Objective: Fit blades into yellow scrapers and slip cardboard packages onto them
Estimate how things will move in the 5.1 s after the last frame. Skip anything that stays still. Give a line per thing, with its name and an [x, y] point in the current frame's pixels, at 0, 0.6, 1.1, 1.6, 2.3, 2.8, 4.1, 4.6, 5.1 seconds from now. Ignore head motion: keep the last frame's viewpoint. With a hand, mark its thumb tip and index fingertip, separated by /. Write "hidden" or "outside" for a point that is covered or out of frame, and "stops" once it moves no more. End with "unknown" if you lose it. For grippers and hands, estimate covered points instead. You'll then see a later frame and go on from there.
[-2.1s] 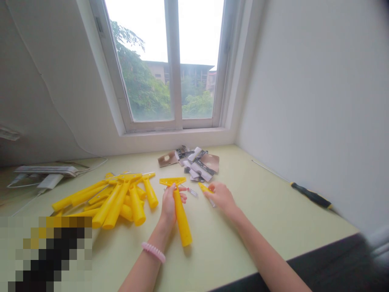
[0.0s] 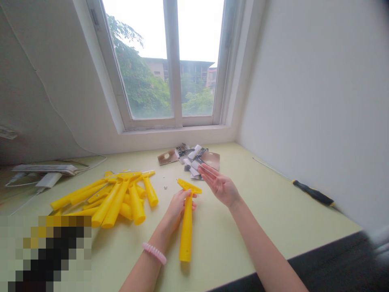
yellow scraper handle: [187, 220] [185, 226] [184, 228] [184, 234] [183, 235] [182, 231] [181, 234] stops
thin metal scraper blade: [208, 173] [202, 181] [194, 188] [189, 189] [189, 188] [186, 186] [188, 190] [190, 196] [186, 194]
left hand: [191, 191]/[194, 191] [197, 196]/[198, 194] [196, 193]/[197, 189] [193, 190]/[192, 193] [190, 189]/[190, 190] [186, 186]/[185, 189] [187, 188]/[187, 191] [190, 190]/[189, 197] [186, 191]/[187, 194]
right hand: [212, 180]/[205, 166] [201, 181]/[199, 183] [197, 190]/[194, 190] [194, 192]/[194, 195] [196, 191]/[195, 194] [197, 192]/[199, 194] [191, 176]/[188, 179] [180, 180]/[176, 181] [208, 177]/[205, 177]

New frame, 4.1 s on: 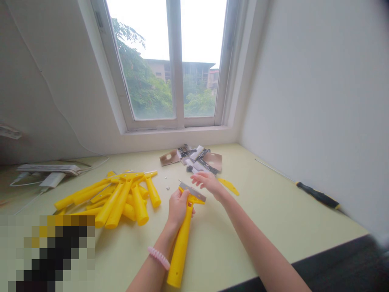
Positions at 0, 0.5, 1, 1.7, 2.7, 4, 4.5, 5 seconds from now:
yellow scraper clamp plate: [229, 186] [229, 186] [225, 182] [220, 177] [189, 189] [186, 192] [186, 193] [189, 191]
thin metal scraper blade: [193, 191] [196, 197] [192, 195] [191, 192] [180, 186] hidden hidden [190, 186]
left hand: [189, 189]/[190, 192] [193, 191]/[192, 198] [189, 192]/[190, 195] [187, 191]/[189, 194] [184, 187]/[185, 191] [178, 186]/[182, 188] [179, 183]/[183, 188] [193, 188]/[189, 188]
right hand: [194, 177]/[191, 180] [182, 181]/[178, 182] [210, 178]/[208, 178] [219, 181]/[217, 176] [193, 189]/[190, 191] [193, 192]/[187, 187] [192, 194]/[187, 187] [193, 192]/[195, 187]

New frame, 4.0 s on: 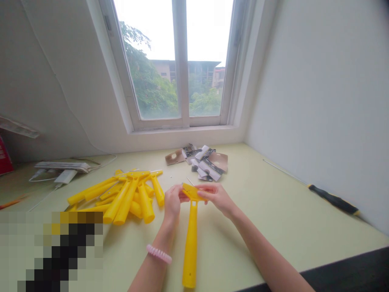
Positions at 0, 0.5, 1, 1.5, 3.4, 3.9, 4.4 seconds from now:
yellow scraper handle: [192, 234] [193, 236] [192, 231] [188, 228] hidden [189, 227] [189, 227]
left hand: [184, 186]/[187, 188] [184, 183]/[188, 187] [198, 188]/[195, 187] [195, 187]/[194, 190] unknown
right hand: [198, 193]/[193, 187] [198, 194]/[193, 187] [199, 192]/[200, 187] [198, 190]/[199, 191] [173, 184]/[171, 181] [181, 179]/[181, 179] [190, 189]/[189, 189]

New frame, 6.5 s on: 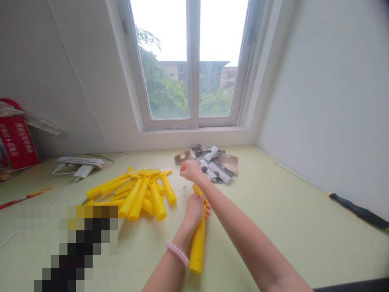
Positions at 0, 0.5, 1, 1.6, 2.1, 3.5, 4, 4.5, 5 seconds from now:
yellow scraper handle: [200, 229] [200, 224] [200, 224] [200, 225] [201, 224] [188, 198] [184, 200] [192, 207] [189, 206]
yellow scraper clamp plate: [199, 191] [199, 190] [201, 190] [205, 191] [208, 191] [183, 168] [184, 171] [200, 177] [200, 177]
small screwdriver with clear and red handle: hidden hidden hidden hidden hidden [194, 182] [201, 178] [213, 182] [214, 181]
tiny metal screw: [185, 187] [185, 187] [185, 187] [185, 187] [185, 187] hidden hidden [209, 181] [208, 180]
left hand: [207, 194]/[207, 196] [203, 190]/[204, 194] [205, 190]/[206, 194] [208, 189]/[209, 194] [208, 187]/[207, 190] [189, 179]/[182, 171] [186, 179]/[180, 173] [200, 187]/[195, 178] [200, 188]/[196, 178]
right hand: [183, 174]/[182, 173] [209, 192]/[208, 193] [211, 194]/[211, 193] [211, 191]/[208, 191] [212, 190]/[213, 193] [193, 182]/[190, 183] [201, 179]/[199, 181] [209, 180]/[208, 181] [210, 181]/[209, 183]

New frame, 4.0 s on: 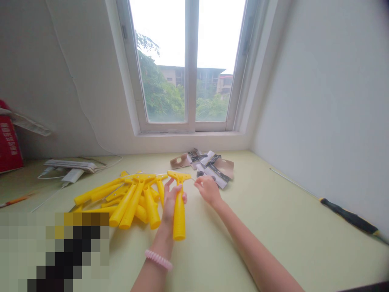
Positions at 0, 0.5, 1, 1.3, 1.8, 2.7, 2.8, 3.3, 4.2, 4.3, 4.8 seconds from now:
yellow scraper handle: [179, 206] [187, 213] [184, 213] [183, 210] [182, 208] [183, 210] [182, 210] [184, 212] stops
yellow scraper clamp plate: [179, 176] [196, 182] [195, 182] [189, 181] [183, 180] [189, 181] [189, 181] [192, 182] stops
small screwdriver with clear and red handle: [197, 183] [209, 187] [209, 187] [206, 186] [210, 184] [215, 179] stops
left hand: [182, 184]/[175, 178] [196, 193]/[191, 184] [195, 193]/[192, 183] [190, 189]/[184, 181] [186, 187]/[180, 181] [189, 189]/[184, 182] [189, 190]/[184, 182] [192, 192]/[187, 182] [196, 195]/[189, 183] stops
right hand: [197, 184]/[195, 186] [205, 185]/[204, 187] [206, 186]/[204, 188] [207, 182]/[204, 183] [213, 181]/[212, 181] [220, 177]/[216, 177] [220, 177]/[216, 177] [220, 178]/[217, 180] [222, 176]/[219, 176] stops

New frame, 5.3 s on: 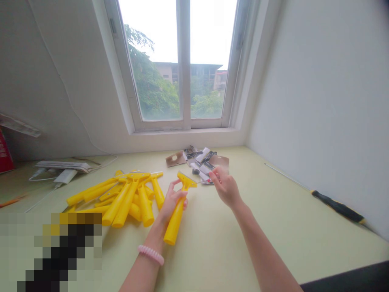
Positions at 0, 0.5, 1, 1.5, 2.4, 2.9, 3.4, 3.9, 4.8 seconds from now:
yellow scraper handle: [178, 209] [178, 209] [176, 208] [175, 207] [168, 199] [165, 200] [186, 212] [190, 216] [188, 216]
yellow scraper clamp plate: [187, 180] [187, 179] [185, 179] [182, 177] [157, 170] [154, 171] [190, 182] [199, 188] [198, 187]
small screwdriver with clear and red handle: [209, 180] [210, 180] [207, 180] [203, 180] [199, 184] [176, 181] [206, 172] [209, 174] [206, 175]
left hand: [188, 191]/[182, 180] [188, 191]/[182, 180] [186, 190]/[180, 179] [183, 188]/[178, 178] [167, 180]/[156, 174] [164, 181]/[153, 174] [193, 192]/[187, 182] [198, 197]/[194, 186] [199, 197]/[195, 186]
right hand: [212, 174]/[213, 177] [213, 174]/[212, 174] [208, 177]/[209, 177] [205, 177]/[207, 181] [194, 180]/[193, 181] [177, 191]/[176, 190] [192, 178]/[194, 180] [195, 182]/[197, 183] [196, 183]/[199, 185]

